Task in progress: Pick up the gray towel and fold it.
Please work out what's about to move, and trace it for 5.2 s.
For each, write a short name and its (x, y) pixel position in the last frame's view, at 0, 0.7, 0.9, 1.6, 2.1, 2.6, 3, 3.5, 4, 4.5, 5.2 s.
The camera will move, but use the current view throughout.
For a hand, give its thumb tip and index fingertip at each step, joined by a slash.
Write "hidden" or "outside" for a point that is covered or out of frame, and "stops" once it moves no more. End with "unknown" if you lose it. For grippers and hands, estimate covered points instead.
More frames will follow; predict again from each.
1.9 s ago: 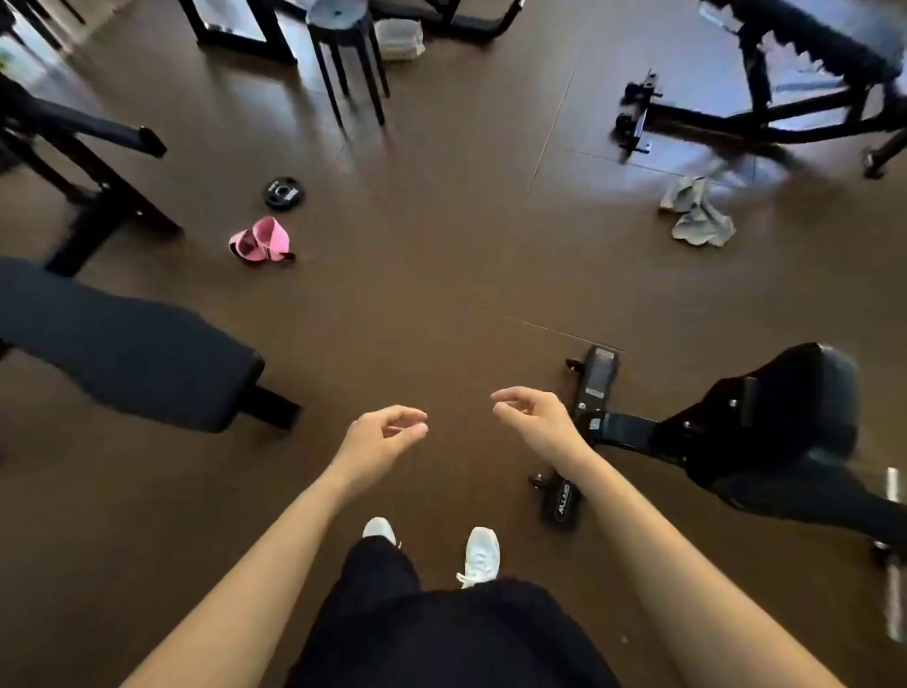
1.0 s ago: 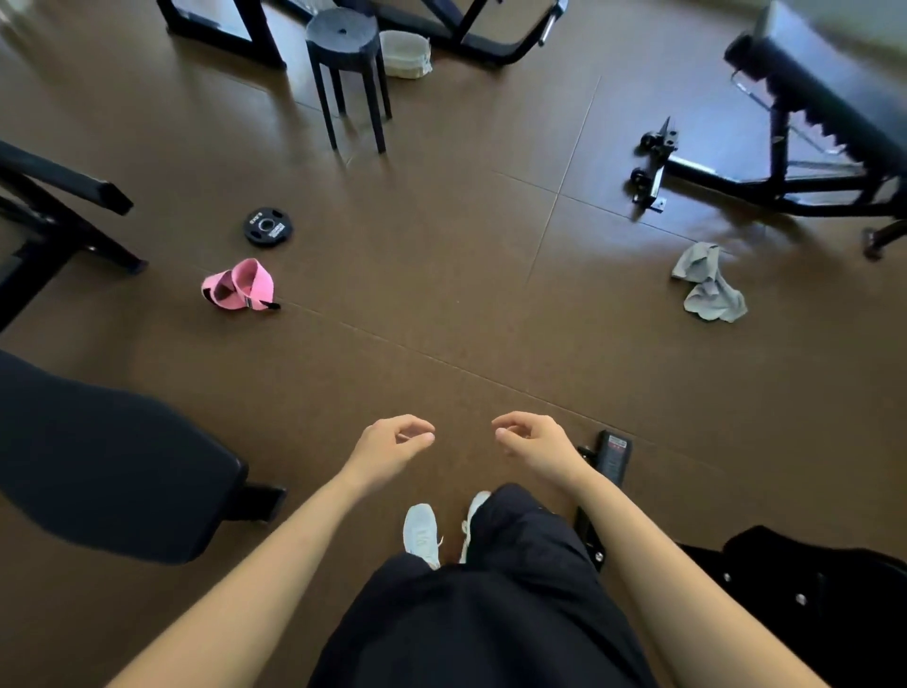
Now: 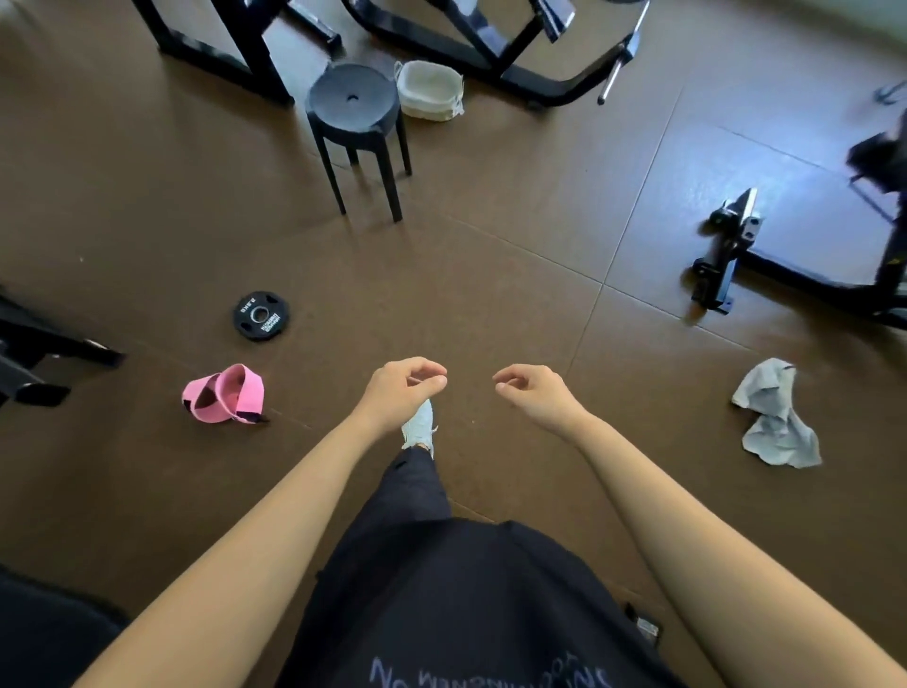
left hand: (441, 379)/(447, 376) (458, 111)/(459, 118) (472, 46)/(474, 54) outside outside outside outside outside outside outside outside
right hand: (501, 388)/(493, 387) (510, 125)/(503, 131) (525, 61)/(519, 72) outside outside outside outside outside outside outside outside

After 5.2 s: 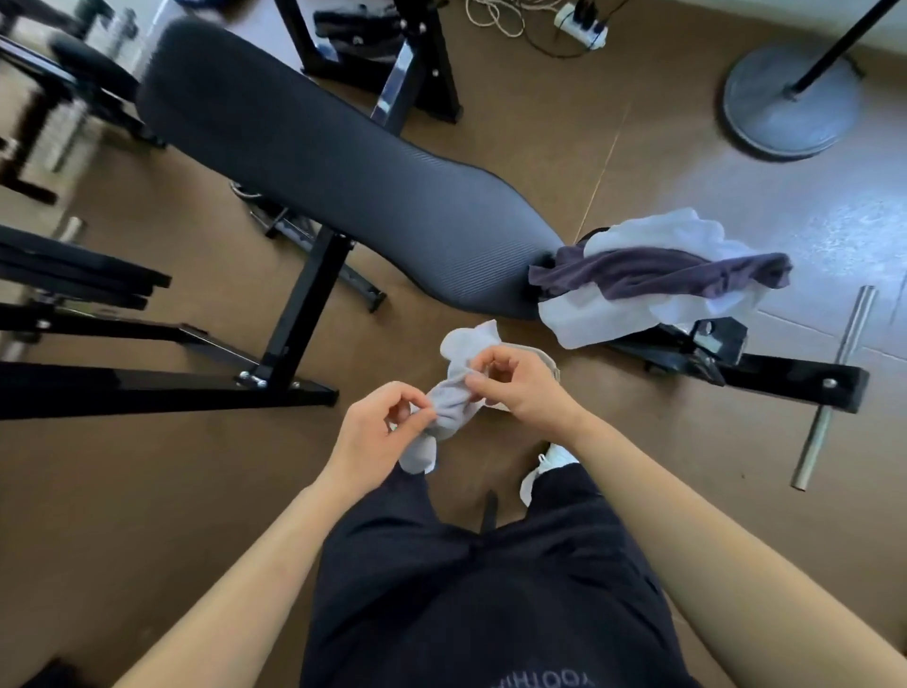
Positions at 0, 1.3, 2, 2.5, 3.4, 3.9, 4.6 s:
light gray towel: (453, 397) (448, 472) (465, 445) (467, 421) (480, 443) (486, 432) (492, 431)
left hand: (428, 414)/(426, 413) (450, 468)/(454, 468) (453, 441)/(458, 445) (427, 413)/(432, 418) (459, 459)/(462, 458) (459, 442)/(465, 442) (449, 441)/(455, 442)
right hand: (466, 377)/(468, 378) (456, 482)/(461, 482) (484, 472)/(495, 478) (520, 455)/(522, 459) (499, 444)/(499, 446) (503, 443)/(513, 424) (499, 444)/(499, 447)

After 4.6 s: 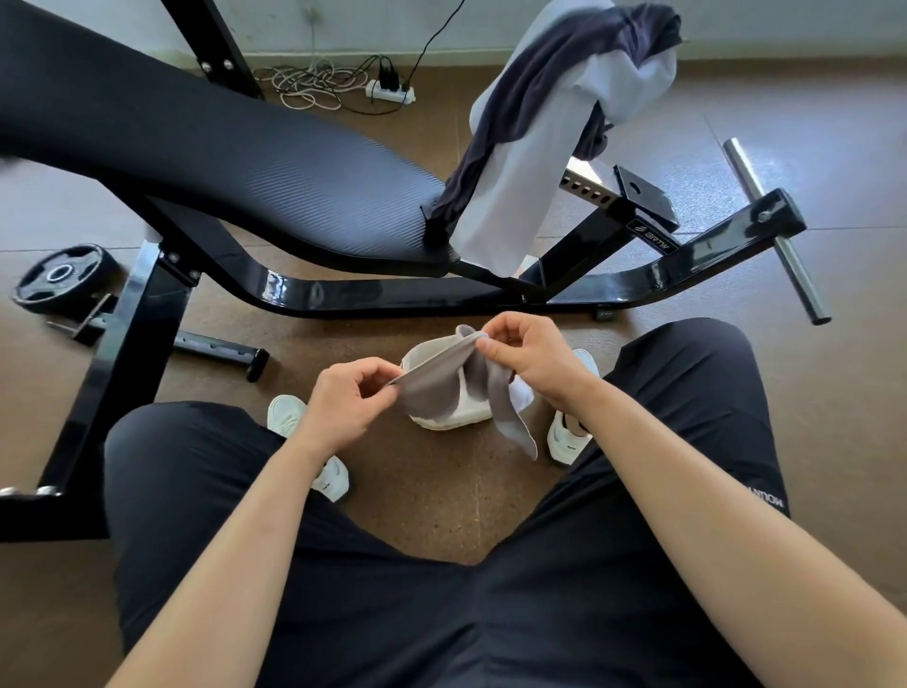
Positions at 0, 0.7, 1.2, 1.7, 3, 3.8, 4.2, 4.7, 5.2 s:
light gray towel: (461, 380) (419, 403) (441, 401) (439, 426) (417, 373) (432, 348) (439, 358) (431, 347) (449, 377)
left hand: (399, 388)/(408, 379) (392, 349)/(400, 343) (418, 371)/(427, 357) (429, 377)/(436, 364) (297, 343)/(304, 336) (316, 340)/(324, 334) (317, 340)/(329, 335) (347, 338)/(347, 337) (428, 338)/(430, 335)
right hand: (478, 342)/(480, 345) (481, 357)/(461, 339) (442, 369)/(440, 366) (437, 374)/(446, 375) (510, 331)/(507, 329) (528, 295)/(535, 297) (532, 288)/(538, 289) (509, 303)/(510, 305) (446, 334)/(446, 334)

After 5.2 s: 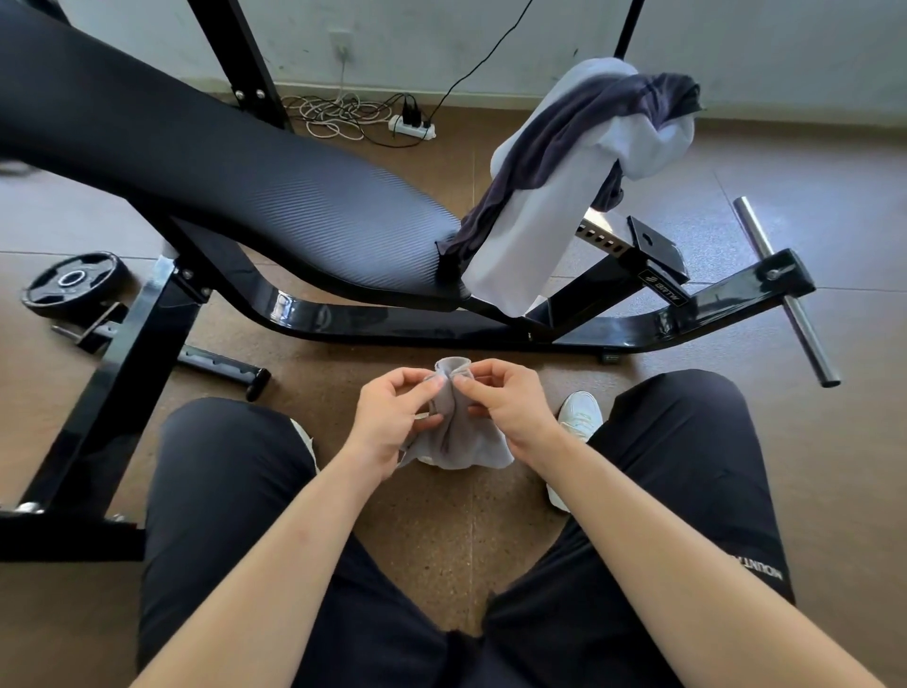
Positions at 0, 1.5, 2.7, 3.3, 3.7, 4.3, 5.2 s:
light gray towel: (456, 421) (461, 453) (493, 406) (526, 370) (486, 387) (493, 390) (486, 411)
left hand: (437, 381)/(439, 378) (421, 417)/(424, 409) (460, 456)/(452, 434) (416, 406)/(424, 401) (377, 369)/(380, 358) (341, 364)/(343, 354) (427, 444)/(423, 428)
right hand: (455, 377)/(456, 377) (494, 396)/(489, 388) (523, 341)/(504, 337) (628, 311)/(609, 286) (600, 339)/(586, 316) (590, 343)/(579, 322) (559, 343)/(549, 317)

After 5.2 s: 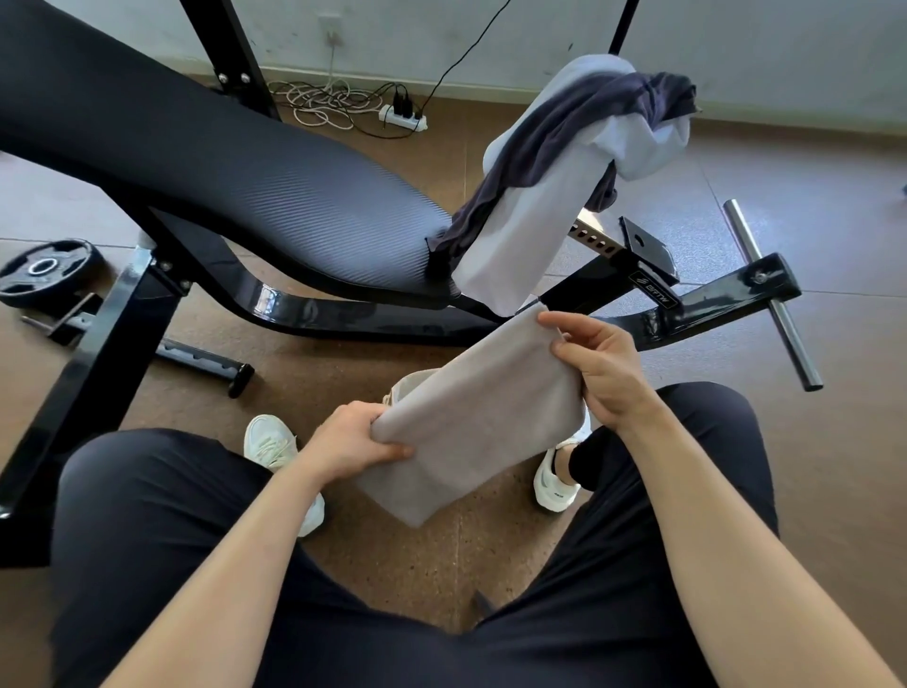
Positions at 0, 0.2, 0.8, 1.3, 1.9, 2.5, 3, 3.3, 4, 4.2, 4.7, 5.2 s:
light gray towel: (475, 416) (484, 395) (445, 390) (449, 422) (439, 432) (455, 408) (458, 403) (471, 408) (446, 416) (436, 418) (423, 416) (438, 416)
left hand: (414, 449)/(410, 431) (392, 429)/(386, 426) (397, 369)/(395, 370) (422, 382)/(441, 371) (431, 410)/(444, 381) (419, 400)/(415, 387) (419, 427)/(426, 417) (430, 431)/(436, 423) (425, 400)/(422, 376) (421, 380)/(421, 365) (420, 386)/(409, 353) (403, 429)/(418, 346)
right hand: (551, 347)/(540, 321) (588, 342)/(577, 307) (499, 360)/(487, 341) (434, 392)/(448, 361) (463, 378)/(460, 371) (489, 366)/(486, 361) (487, 366)/(486, 362) (477, 384)/(484, 378) (504, 399)/(492, 376) (475, 410)/(478, 388) (466, 412)/(447, 381) (477, 414)/(456, 377)

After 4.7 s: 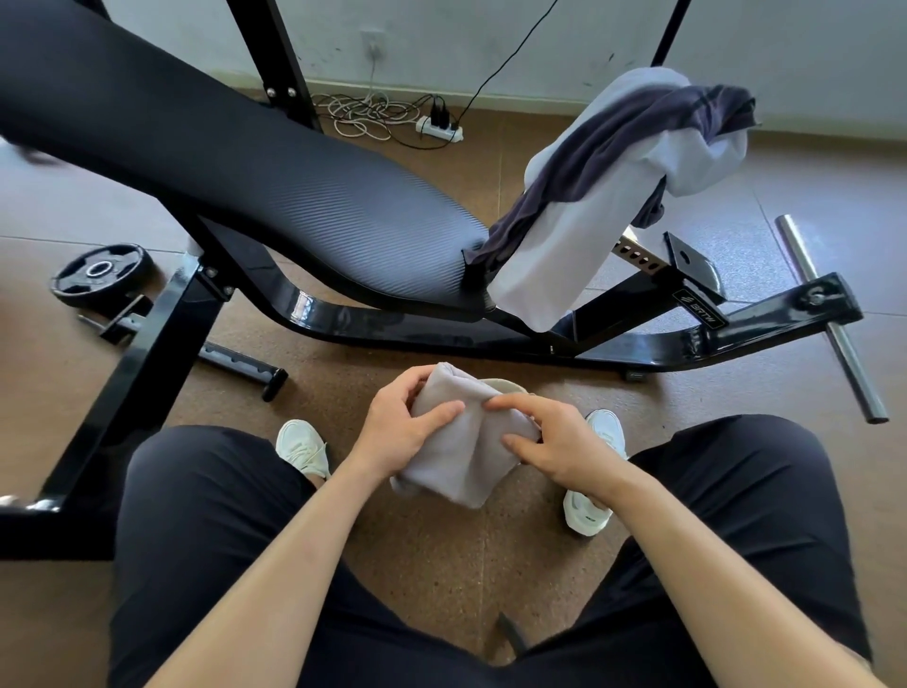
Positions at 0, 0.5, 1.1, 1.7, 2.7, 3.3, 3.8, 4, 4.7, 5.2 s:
light gray towel: (461, 437) (476, 437) (488, 434) (497, 424) (491, 435) (493, 441) (480, 413) (472, 414) (452, 421) (438, 425)
left hand: (459, 405)/(448, 371) (438, 448)/(457, 365) (490, 476)/(458, 379) (444, 445)/(476, 388) (489, 446)/(485, 387) (504, 483)/(510, 386) (493, 436)/(472, 368) (490, 432)/(465, 375) (427, 427)/(420, 408) (417, 419)/(410, 400)
right hand: (505, 434)/(485, 401) (516, 437)/(495, 397) (526, 420)/(506, 381) (535, 387)/(517, 382) (522, 410)/(514, 392) (530, 400)/(517, 384) (488, 415)/(496, 371) (477, 418)/(484, 373) (462, 427)/(455, 400) (441, 440)/(445, 400)

